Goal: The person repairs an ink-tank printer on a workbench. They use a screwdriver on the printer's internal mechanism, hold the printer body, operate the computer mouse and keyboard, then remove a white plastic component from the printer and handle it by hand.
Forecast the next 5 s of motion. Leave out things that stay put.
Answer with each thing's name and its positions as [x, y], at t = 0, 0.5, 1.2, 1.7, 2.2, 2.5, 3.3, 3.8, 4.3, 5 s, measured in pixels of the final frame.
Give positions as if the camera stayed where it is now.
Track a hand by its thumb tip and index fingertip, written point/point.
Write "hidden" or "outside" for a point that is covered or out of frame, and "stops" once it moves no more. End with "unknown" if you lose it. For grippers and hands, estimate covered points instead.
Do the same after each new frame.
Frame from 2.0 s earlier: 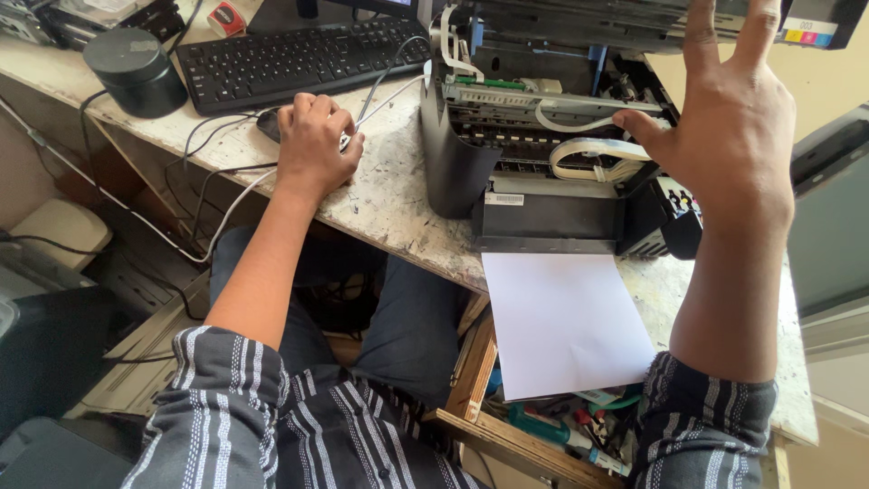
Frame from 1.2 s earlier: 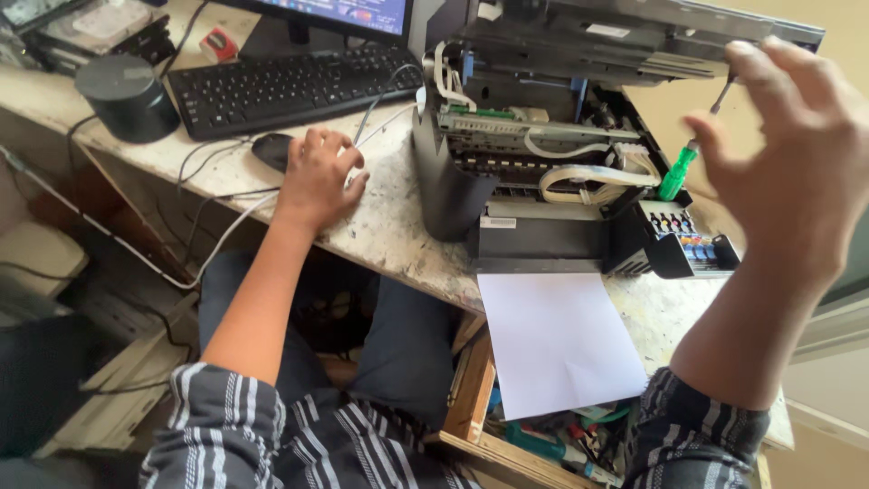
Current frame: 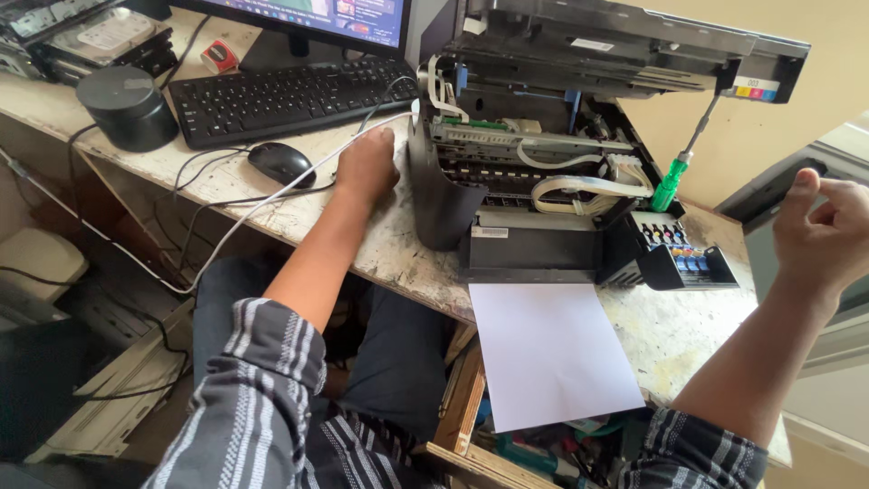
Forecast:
left hand: [389, 156]/[389, 145] [387, 162]/[391, 161] [375, 131]/[388, 132] [382, 157]/[384, 155] [395, 166]/[391, 163] [397, 169]/[396, 162] [401, 119]/[403, 112] [406, 121]/[413, 110] [415, 126]/[425, 114] [407, 133]/[427, 120]
right hand: [803, 194]/[807, 202] [799, 187]/[804, 206] [798, 184]/[801, 199] [798, 185]/[797, 194] [790, 184]/[789, 191] [788, 185]/[787, 196] [786, 188]/[788, 203] [782, 186]/[783, 198] [778, 185]/[780, 193] [776, 187]/[778, 193]

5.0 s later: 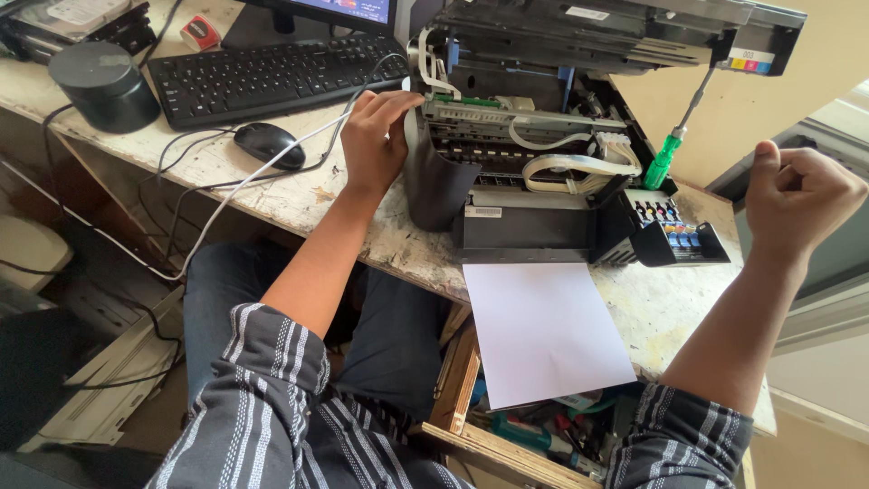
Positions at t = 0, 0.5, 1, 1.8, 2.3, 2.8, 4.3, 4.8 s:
right hand: [767, 162]/[768, 169] [767, 161]/[769, 165] [761, 157]/[769, 164] [758, 158]/[767, 163] [756, 158]/[765, 164] [756, 160]/[763, 165] [753, 162]/[760, 166] [749, 162]/[756, 165]

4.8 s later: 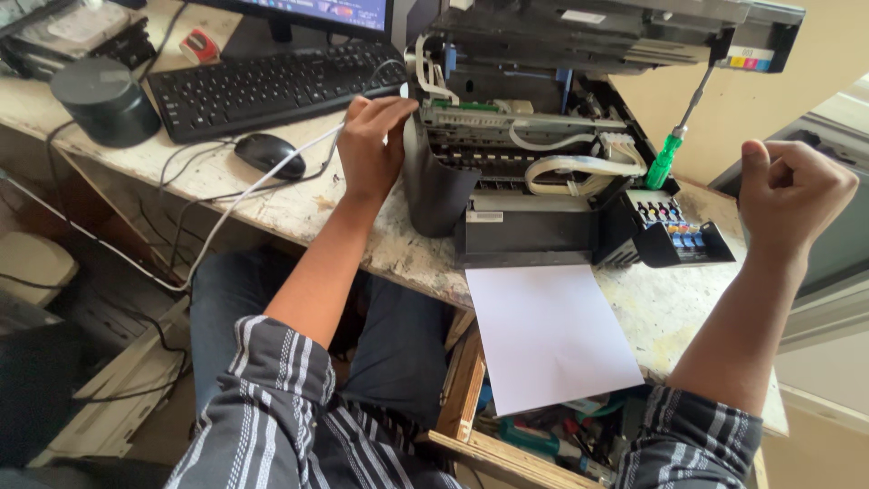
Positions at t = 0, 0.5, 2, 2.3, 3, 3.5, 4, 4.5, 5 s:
left hand: [401, 113]/[412, 100] [403, 113]/[411, 105] [384, 156]/[374, 156] [376, 111]/[370, 120] [578, 152]/[630, 129] [579, 161]/[638, 127] [579, 162]/[638, 126] [579, 157]/[637, 122] [587, 160]/[650, 121]
right hand: [752, 159]/[760, 162] [741, 161]/[746, 161] [699, 171]/[708, 169] [699, 173]/[706, 170] [698, 171]/[710, 171] [697, 174]/[709, 174] stops

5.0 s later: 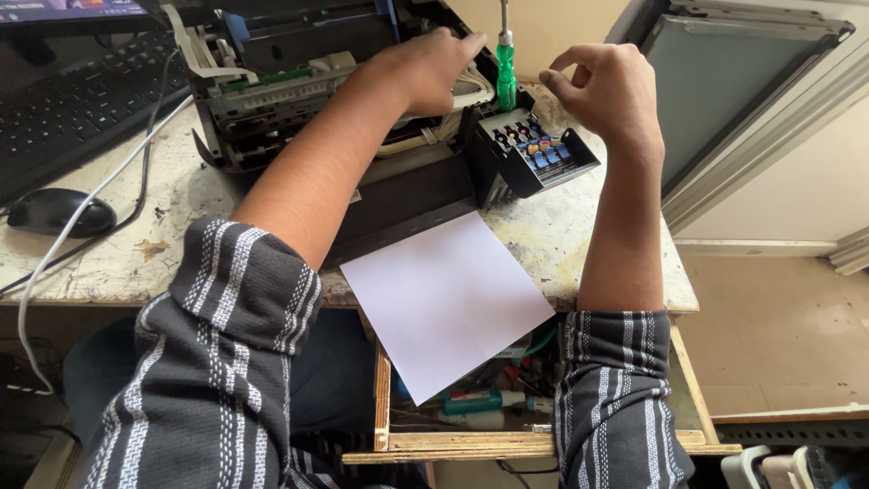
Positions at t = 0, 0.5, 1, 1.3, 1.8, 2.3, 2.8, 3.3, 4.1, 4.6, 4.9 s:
left hand: [434, 92]/[485, 28] [434, 86]/[484, 18] [439, 75]/[485, 19] [442, 70]/[479, 18] [445, 64]/[477, 16] [446, 63]/[476, 19] [451, 60]/[476, 25] [498, 32]/[478, 15] [492, 26]/[476, 16] [339, 99]/[366, 106] [133, 65]/[167, 74]

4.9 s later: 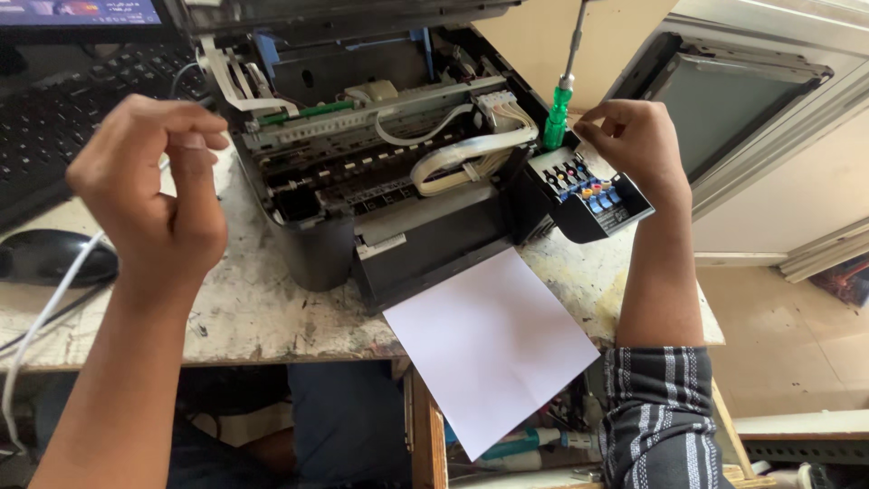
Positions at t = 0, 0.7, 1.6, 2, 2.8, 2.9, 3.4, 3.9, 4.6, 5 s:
white paper sheet: [490, 345] [490, 345] [490, 345] [473, 352] [726, 285] [672, 285] [614, 290] [620, 300] [627, 285] [627, 285]
left hand: [194, 123]/[228, 130] [275, 179]/[304, 183] [248, 200]/[285, 188] [237, 192]/[272, 185] [238, 192]/[272, 188] [237, 191]/[271, 188] [231, 198]/[267, 198] [234, 207]/[271, 207] [234, 189]/[268, 199] [233, 196]/[270, 190]
right hand: [578, 129]/[585, 120] [592, 124]/[602, 117] [698, 246]/[701, 259] [569, 408]/[534, 369] [798, 303]/[777, 286] [774, 300]/[742, 282] [705, 314]/[677, 299] [693, 341]/[664, 319] [508, 472]/[493, 465] [529, 470]/[486, 448]

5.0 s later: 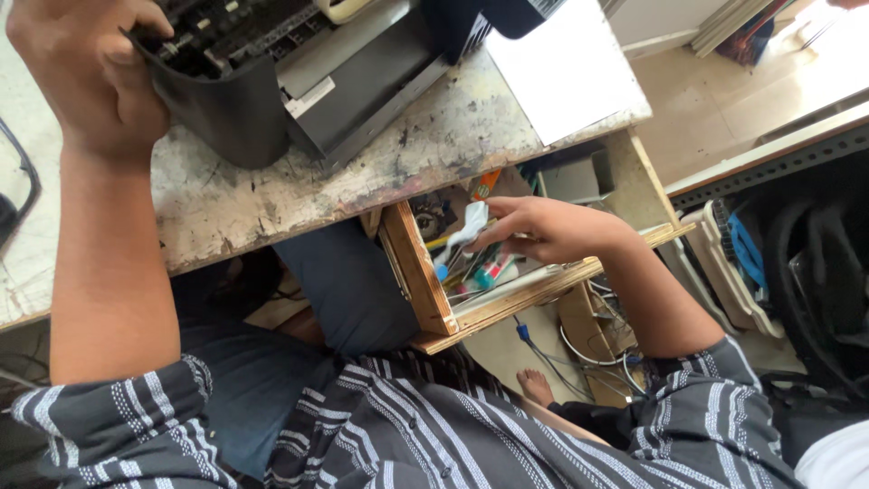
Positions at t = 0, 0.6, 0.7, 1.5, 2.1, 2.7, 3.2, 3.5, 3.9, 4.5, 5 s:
clear plastic syringe: [471, 228] [481, 221] [489, 223] [478, 45] [465, 69] outside outside outside outside outside outside
thin syringe needle: hidden hidden hidden [423, 113] [425, 128] [381, 191] [458, 123] [444, 123] stops
left hand: [119, 53]/[155, 49] [189, 100]/[157, 37] [351, 207]/[316, 141] [450, 122]/[440, 116] [445, 125]/[439, 146] [488, 192]/[483, 192] [464, 142]/[438, 113] outside outside outside outside
right hand: [509, 255]/[471, 251] [486, 235]/[490, 210] [486, 242]/[494, 214] [488, 64]/[474, 27] [476, 64]/[466, 34] outside outside outside outside outside outside

